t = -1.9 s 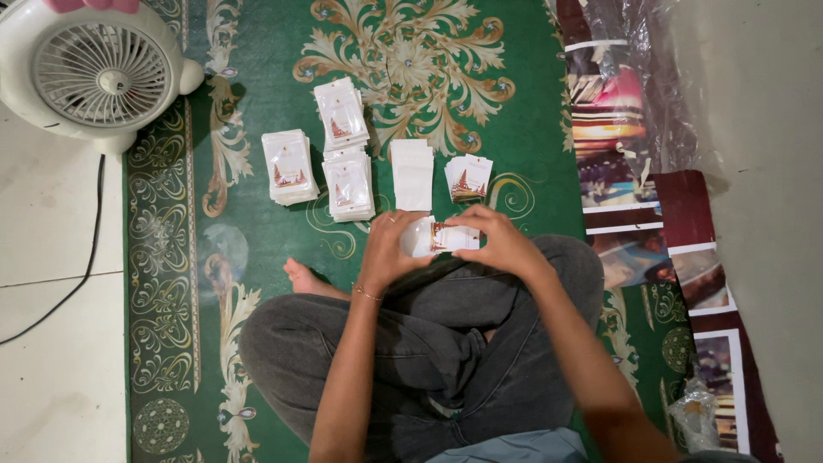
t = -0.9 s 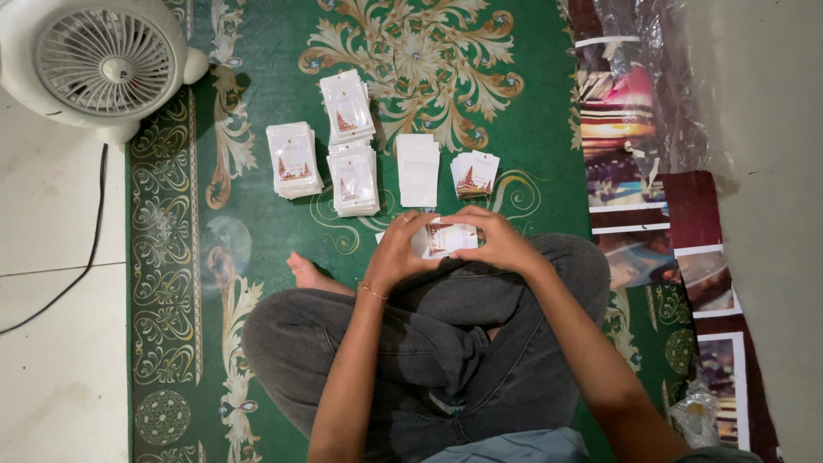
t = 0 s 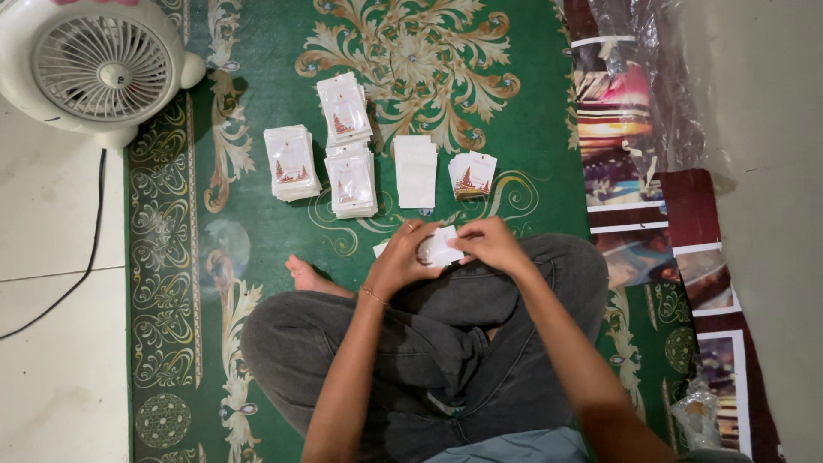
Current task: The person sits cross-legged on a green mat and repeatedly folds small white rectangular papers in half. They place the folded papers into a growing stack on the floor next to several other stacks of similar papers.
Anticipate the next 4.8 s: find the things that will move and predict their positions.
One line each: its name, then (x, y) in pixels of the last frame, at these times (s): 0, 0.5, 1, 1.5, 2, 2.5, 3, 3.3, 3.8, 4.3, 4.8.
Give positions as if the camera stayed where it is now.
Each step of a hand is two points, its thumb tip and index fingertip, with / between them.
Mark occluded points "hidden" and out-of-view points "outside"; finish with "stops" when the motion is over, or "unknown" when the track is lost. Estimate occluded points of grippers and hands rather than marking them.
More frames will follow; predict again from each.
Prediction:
white plastic sleeve with clear front: (419, 251) (418, 261) (437, 230) (422, 227) (402, 224) (353, 178) stops
white card with red temple print: (438, 247) (431, 257) (432, 230) (418, 227) (399, 223) (353, 174) stops
white plastic sleeve with clear front: hidden hidden hidden hidden hidden (419, 169) (419, 169) (424, 178) (428, 197) (433, 234) (437, 207)
left hand: (438, 274)/(440, 226) (436, 284)/(444, 236) (414, 233)/(410, 212) (401, 223)/(399, 216) (380, 209)/(370, 200) (347, 212)/(331, 208) (353, 214)/(335, 206) (362, 213)/(342, 204) (411, 211)/(414, 214) (433, 228)/(430, 213) (439, 228)/(429, 236)
right hand: (452, 243)/(454, 234) (434, 257)/(431, 247) (453, 232)/(478, 231) (449, 224)/(451, 217) (418, 205)/(423, 193) (377, 174)/(379, 169) (396, 179)/(406, 166) (425, 209)/(425, 202) (445, 201)/(451, 197) (448, 214)/(447, 207) (434, 234)/(437, 223)

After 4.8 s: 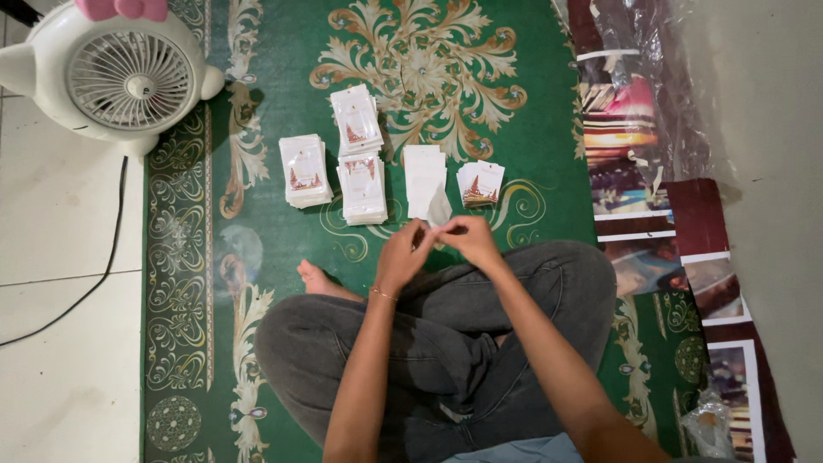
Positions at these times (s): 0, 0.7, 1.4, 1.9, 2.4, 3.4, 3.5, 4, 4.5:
white plastic sleeve with clear front: (437, 212) (421, 220) (430, 215) (423, 232) (419, 245) stops
white card with red temple print: hidden hidden hidden hidden (479, 182) (479, 182) (481, 183) (486, 174) (449, 208)
left hand: (439, 232)/(430, 240) (422, 233)/(417, 246) (407, 220)/(375, 198) (443, 268)/(442, 200) (445, 271)/(439, 224) (440, 270)/(436, 226) (439, 270)/(436, 227) (447, 263)/(435, 222) (443, 255)/(427, 215)
right hand: (434, 239)/(438, 228) (430, 230)/(433, 226) (452, 224)/(454, 211) (443, 244)/(443, 231) (439, 251)/(436, 241) (472, 203)/(478, 199) (485, 183)/(498, 168) (498, 171)/(511, 166) (451, 229)/(476, 190)

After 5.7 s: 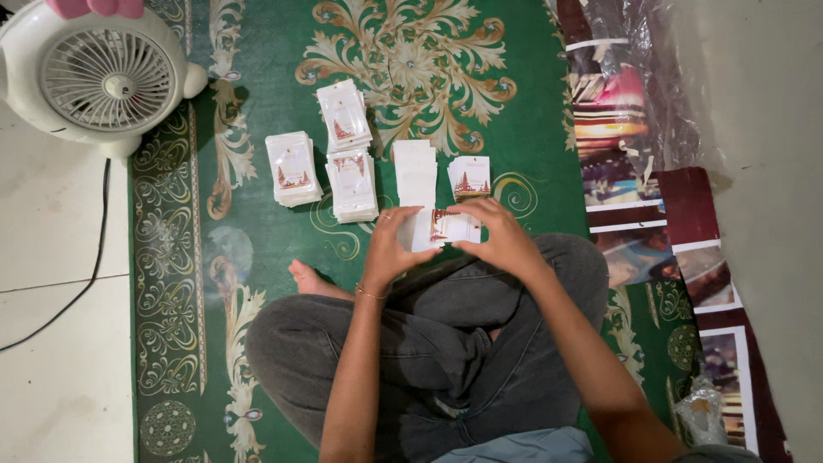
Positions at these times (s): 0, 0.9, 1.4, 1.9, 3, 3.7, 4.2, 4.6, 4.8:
white plastic sleeve with clear front: (415, 230) (414, 241) (412, 242) (416, 245) (432, 223) (403, 197) (351, 182) stops
white card with red temple print: (455, 228) (454, 236) (447, 234) (428, 243) (427, 224) (402, 201) (351, 185) stops
left hand: (439, 253)/(420, 207) (438, 263)/(434, 221) (438, 265)/(430, 216) (437, 267)/(431, 225) (407, 227)/(400, 218) (396, 218)/(381, 215) (350, 211)/(340, 212) stops
right hand: (457, 246)/(448, 211) (458, 251)/(440, 225) (462, 227)/(466, 202) (443, 240)/(442, 233) (447, 218)/(456, 210) (408, 211)/(415, 201) (360, 183)/(366, 173) (386, 183)/(392, 165) (411, 223)/(414, 179)

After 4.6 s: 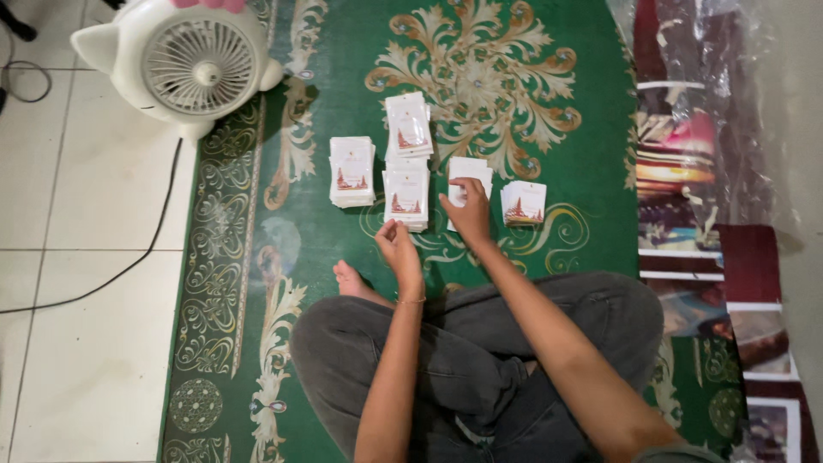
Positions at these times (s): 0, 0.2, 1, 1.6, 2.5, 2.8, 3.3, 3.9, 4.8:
white plastic sleeve with clear front: (468, 192) (470, 200) (466, 241) (475, 239) (466, 246) (467, 245) (460, 244) (471, 236) (448, 240)
left hand: (402, 223)/(392, 222) (407, 222)/(396, 221) (445, 229)/(441, 226) (469, 244)/(465, 236) (467, 250)/(460, 255) (465, 249)/(456, 256) (464, 250)/(454, 260) (448, 233)/(439, 225) (437, 226)/(456, 209)
right hand: (440, 199)/(449, 182) (458, 241)/(467, 198) (462, 275)/(463, 267) (484, 249)/(491, 242) (468, 253)/(470, 252) (472, 249)/(478, 253) (477, 256)/(468, 254) (500, 244)/(496, 240) (473, 264)/(465, 249)

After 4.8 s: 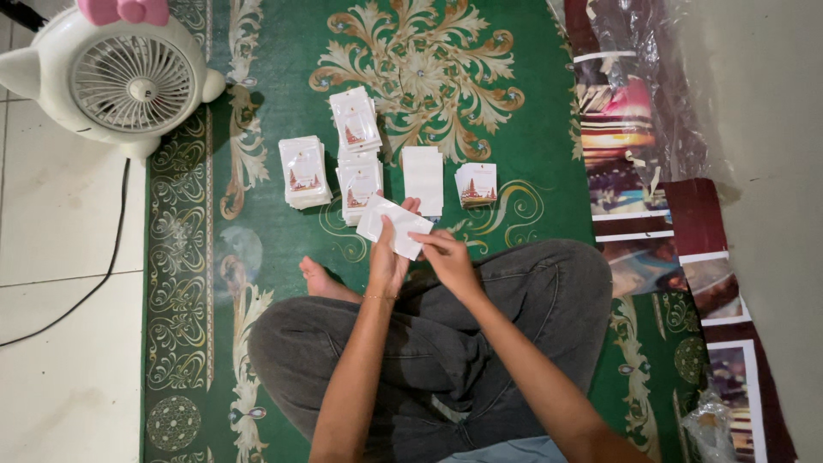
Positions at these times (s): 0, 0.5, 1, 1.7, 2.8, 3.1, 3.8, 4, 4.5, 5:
white plastic sleeve with clear front: (395, 226) (406, 226) (416, 239) (417, 241) (421, 236) (419, 232) stops
white card with red temple print: (478, 183) (478, 183) (478, 183) (478, 183) (486, 175) (445, 200) (454, 212) (459, 213) stops
left hand: (383, 213)/(402, 195) (385, 216)/(365, 192) (429, 262)/(433, 213) (432, 264)/(430, 218) (437, 262)/(424, 215) (438, 257)/(424, 212) (439, 257)/(419, 213) (433, 255)/(415, 208) stops
right hand: (426, 248)/(415, 234) (430, 233)/(429, 222) (429, 245)/(426, 234) (429, 254)/(425, 232) (494, 170)/(505, 171) (450, 215)/(465, 202) (450, 231)/(452, 202) (453, 240)/(461, 192) (460, 246)/(459, 201) (461, 241)/(459, 224)

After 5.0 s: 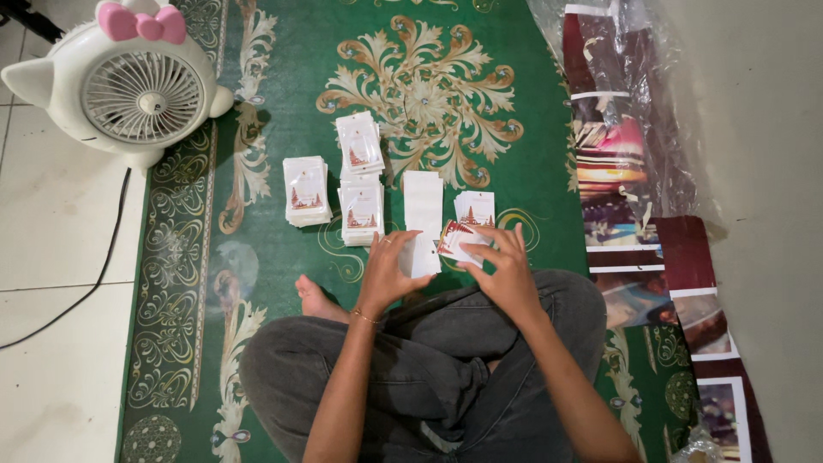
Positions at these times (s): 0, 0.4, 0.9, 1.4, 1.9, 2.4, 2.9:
white plastic sleeve with clear front: (414, 256) (411, 260) (415, 268) (414, 270) (416, 274) (418, 277) (439, 264)
white card with red temple print: (464, 244) (454, 262) (454, 268) (445, 268) (433, 273) (428, 276) (443, 264)
left hand: (431, 282)/(420, 233) (429, 287)/(424, 238) (427, 293)/(431, 246) (431, 295)/(433, 247) (437, 301)/(440, 248) (438, 305)/(441, 243) (405, 257)/(407, 241)
right hand: (461, 268)/(461, 251) (459, 281)/(451, 247) (458, 285)/(447, 258) (447, 289)/(437, 236) (448, 270)/(448, 262) (438, 275)/(445, 263) (449, 268)/(454, 255)

